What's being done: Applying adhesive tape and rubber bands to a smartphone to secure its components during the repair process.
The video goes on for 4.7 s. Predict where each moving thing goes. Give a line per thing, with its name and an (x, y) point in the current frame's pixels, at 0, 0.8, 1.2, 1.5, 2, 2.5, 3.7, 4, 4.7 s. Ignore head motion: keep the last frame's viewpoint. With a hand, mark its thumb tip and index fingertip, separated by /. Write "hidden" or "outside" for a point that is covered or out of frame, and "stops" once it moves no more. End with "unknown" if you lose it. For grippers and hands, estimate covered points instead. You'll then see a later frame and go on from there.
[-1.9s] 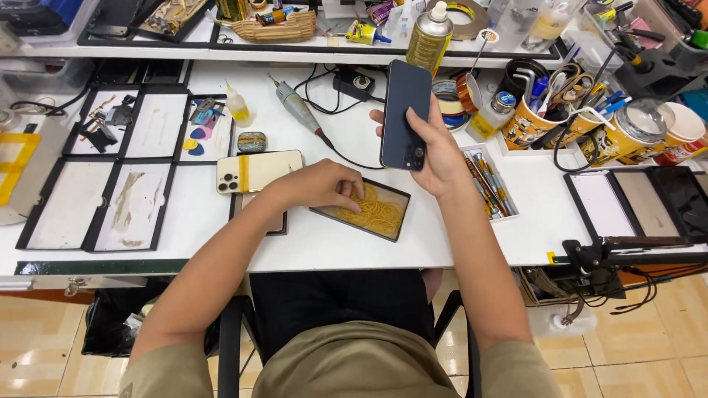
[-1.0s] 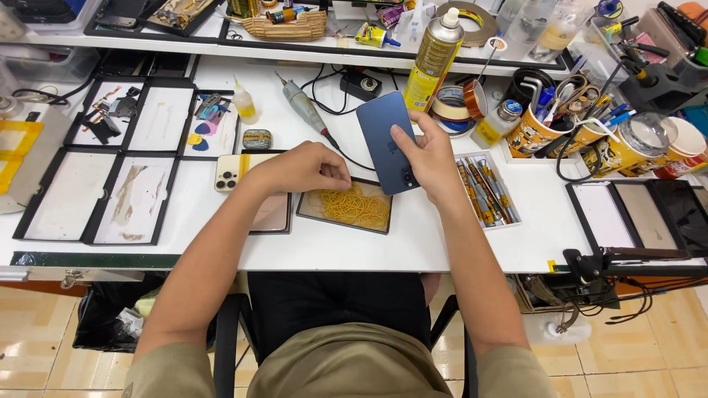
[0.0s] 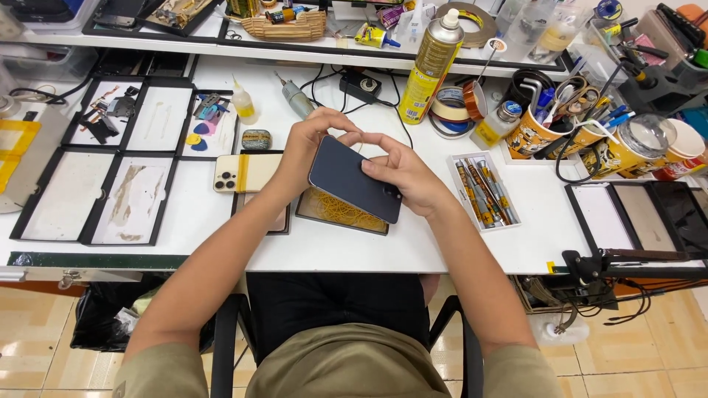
blue smartphone: (354, 180) (350, 185) (370, 144) (374, 141) (368, 145) (348, 189) (369, 161) (369, 162) (413, 131)
yellow rubber band: (356, 142) hidden hidden hidden hidden hidden (355, 129) (354, 139) (394, 164)
left hand: (357, 136)/(357, 129) (335, 112)/(337, 109) (344, 138)/(344, 119) (340, 137)/(339, 120) (339, 128)/(337, 114) (336, 115)/(319, 104) (342, 122)/(324, 132) (325, 109)/(327, 138) (365, 146)/(356, 177)
right hand: (365, 166)/(356, 139) (357, 185)/(352, 138) (375, 156)/(387, 116) (380, 152)/(402, 144) (378, 142)/(389, 123) (362, 179)/(357, 127) (385, 141)/(378, 140) (387, 142)/(379, 142) (423, 115)/(414, 124)

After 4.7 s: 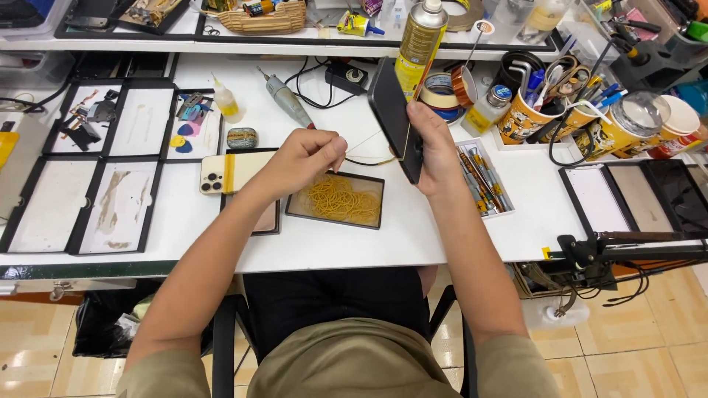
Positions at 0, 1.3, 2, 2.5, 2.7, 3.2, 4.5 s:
blue smartphone: (396, 119) (365, 204) (369, 130) (356, 156) (356, 158) (354, 163) (358, 172)
yellow rubber band: (378, 155) (379, 206) (376, 142) (361, 162) (362, 161) (365, 163) (372, 173)
left hand: (347, 138)/(340, 171) (329, 121)/(352, 152) (350, 149)/(363, 119) (348, 182)/(363, 122) (351, 186)/(362, 127) (362, 193)/(359, 134) (366, 202)/(365, 140)
right hand: (405, 102)/(397, 113) (361, 189)/(354, 165) (386, 110)/(387, 112) (366, 132)/(373, 134) (371, 128)/(369, 137) (371, 123)/(367, 139) (420, 105)/(386, 127)

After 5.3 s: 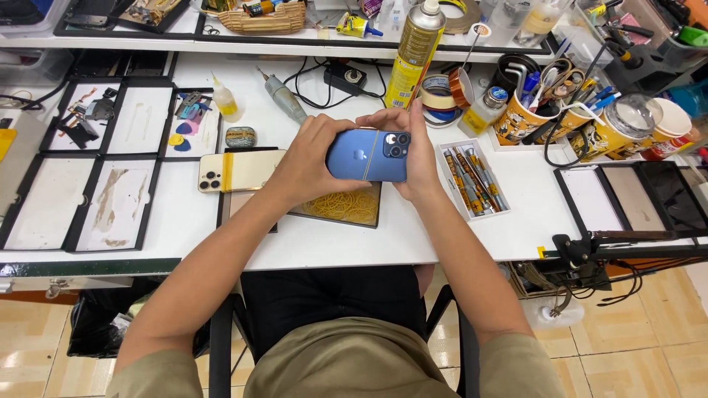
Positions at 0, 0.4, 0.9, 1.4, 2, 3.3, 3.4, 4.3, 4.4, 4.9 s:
blue smartphone: (361, 155) (361, 154) (360, 154) (361, 154) (356, 171) (356, 166) stops
yellow rubber band: (371, 156) (372, 154) (370, 155) (373, 155) (372, 175) (373, 168) stops
left hand: (369, 186)/(357, 127) (358, 181)/(363, 125) (363, 181)/(359, 124) (369, 179)/(360, 123) (365, 199)/(363, 142) (368, 194)/(363, 136) (368, 195)/(364, 137) stops
right hand: (421, 100)/(373, 118) (422, 100)/(376, 123) (420, 107)/(374, 128) (419, 105)/(376, 126) (417, 113)/(387, 129) stops

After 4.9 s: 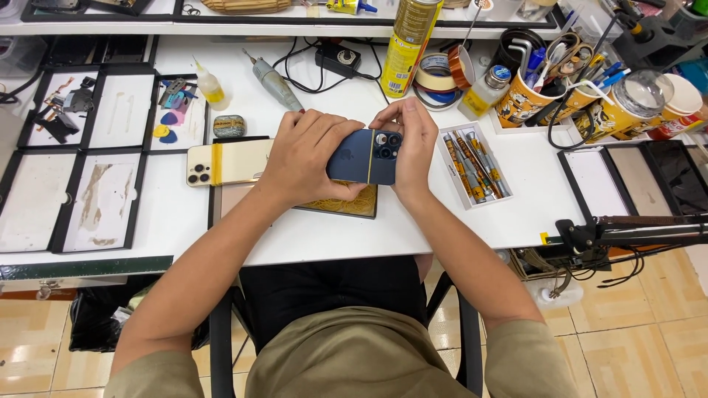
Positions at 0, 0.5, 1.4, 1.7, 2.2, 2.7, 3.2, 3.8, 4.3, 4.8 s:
blue smartphone: (355, 155) (360, 158) (351, 107) (392, 76) (373, 85) (370, 97) (382, 91) (379, 91) (372, 102) (334, 171)
yellow rubber band: (370, 157) (371, 158) (369, 128) (386, 101) (373, 115) (382, 127) (392, 123) (391, 124) (387, 134) (363, 182)
yellow rubber band: hidden hidden hidden hidden hidden (357, 164) (362, 162) (361, 154) (347, 148) (328, 140)
black tray of rubber bands: (333, 202) (333, 202) (333, 202) (333, 202) (333, 202) (333, 202) (333, 202) (333, 186) (321, 194) (321, 194)
left hand: (365, 184)/(364, 124) (371, 187)/(371, 127) (352, 151)/(347, 100) (342, 207)/(342, 192) (337, 176)/(340, 174) (335, 163)/(341, 157) (343, 157)/(348, 151) (350, 157)/(349, 154) (337, 168)/(337, 159) (335, 122)/(332, 116)
right hand: (415, 98)/(388, 117) (388, 93)/(381, 112) (374, 101)/(372, 101) (397, 91)/(403, 74) (392, 94)/(391, 83) (400, 89)/(391, 91) (410, 86)/(399, 86) (406, 84)/(397, 85) (397, 90)/(390, 94) (339, 146)/(327, 134)

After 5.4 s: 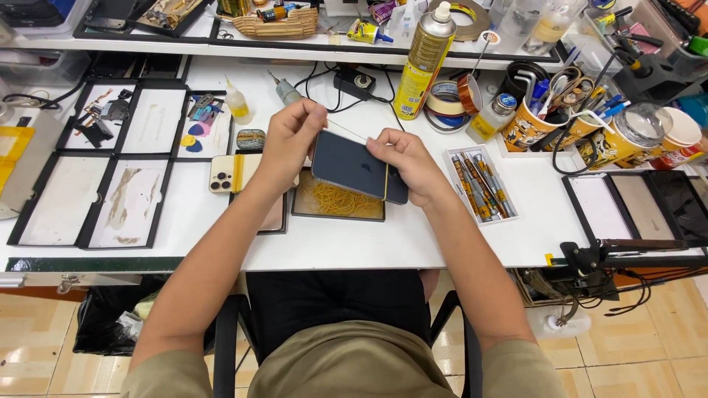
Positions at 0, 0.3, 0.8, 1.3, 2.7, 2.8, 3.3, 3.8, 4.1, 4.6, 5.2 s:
blue smartphone: (358, 167) (401, 117) (363, 195) (381, 153) (361, 166) (362, 167) (360, 167) (361, 167) (369, 169) stops
yellow rubber band: (386, 181) (413, 143) (391, 200) (404, 169) (383, 177) (382, 179) (383, 177) (386, 175) stops
yellow rubber band: (345, 129) (387, 156) (374, 199) (389, 159) (367, 170) (368, 171) (371, 169) (374, 167) (378, 169) stops
left hand: (321, 106)/(325, 125) (376, 177)/(370, 184) (342, 125)/(357, 154) (356, 158)/(364, 139) (366, 192)/(367, 139) (371, 197)/(369, 140) (362, 193)/(368, 142) (372, 195)/(373, 141) (371, 198)/(365, 146) (374, 199)/(360, 154) (374, 199)/(359, 155)
right hand: (368, 140)/(376, 153) (422, 97)/(416, 117) (356, 172)/(351, 167) (395, 125)/(390, 128) (371, 133)/(374, 145) (370, 134)/(373, 145) (371, 134)/(372, 145) (384, 123)/(377, 141) (402, 115)/(388, 138) (432, 108)/(400, 129) (435, 110)/(399, 131)

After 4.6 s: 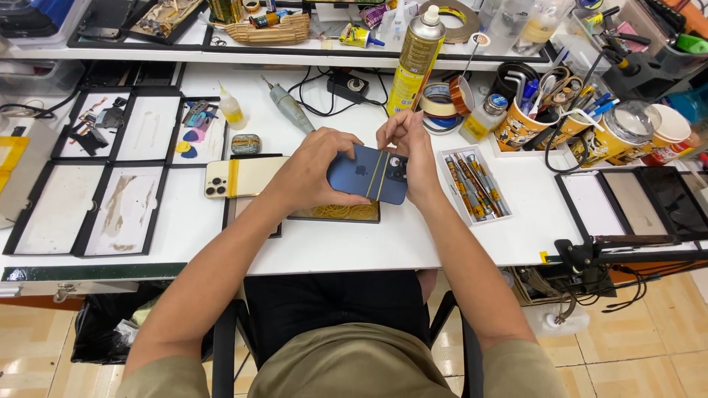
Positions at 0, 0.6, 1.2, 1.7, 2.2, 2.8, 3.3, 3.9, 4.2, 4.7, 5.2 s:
blue smartphone: (361, 172) (361, 174) (360, 176) (354, 153) (375, 125) (375, 126) (377, 124) (389, 121) stops
yellow rubber band: (383, 177) (382, 180) (382, 180) (365, 176) (370, 151) (370, 151) (369, 148) (381, 142) (382, 141) (383, 142) (388, 149)
yellow rubber band: (374, 174) (374, 176) (376, 177) (360, 170) (369, 147) (369, 148) (369, 147) (381, 141) (382, 140) (383, 141) (388, 148)
left hand: (367, 202)/(351, 157) (367, 202)/(351, 158) (366, 204)/(353, 159) (355, 180)/(337, 132) (363, 176)/(359, 138) (363, 179)/(352, 140) (364, 175)/(353, 140) (339, 211)/(338, 198) (339, 197)/(339, 190) (337, 191)/(341, 185) (335, 184)/(345, 178)
right hand: (422, 111)/(391, 132) (425, 113)/(390, 134) (424, 109)/(392, 135) (365, 146)/(355, 148) (380, 124)/(378, 105) (379, 124)/(377, 106) (381, 123)/(378, 104) (399, 114)/(399, 99) (401, 115)/(402, 97) (401, 115)/(402, 95) (395, 115)/(393, 98)

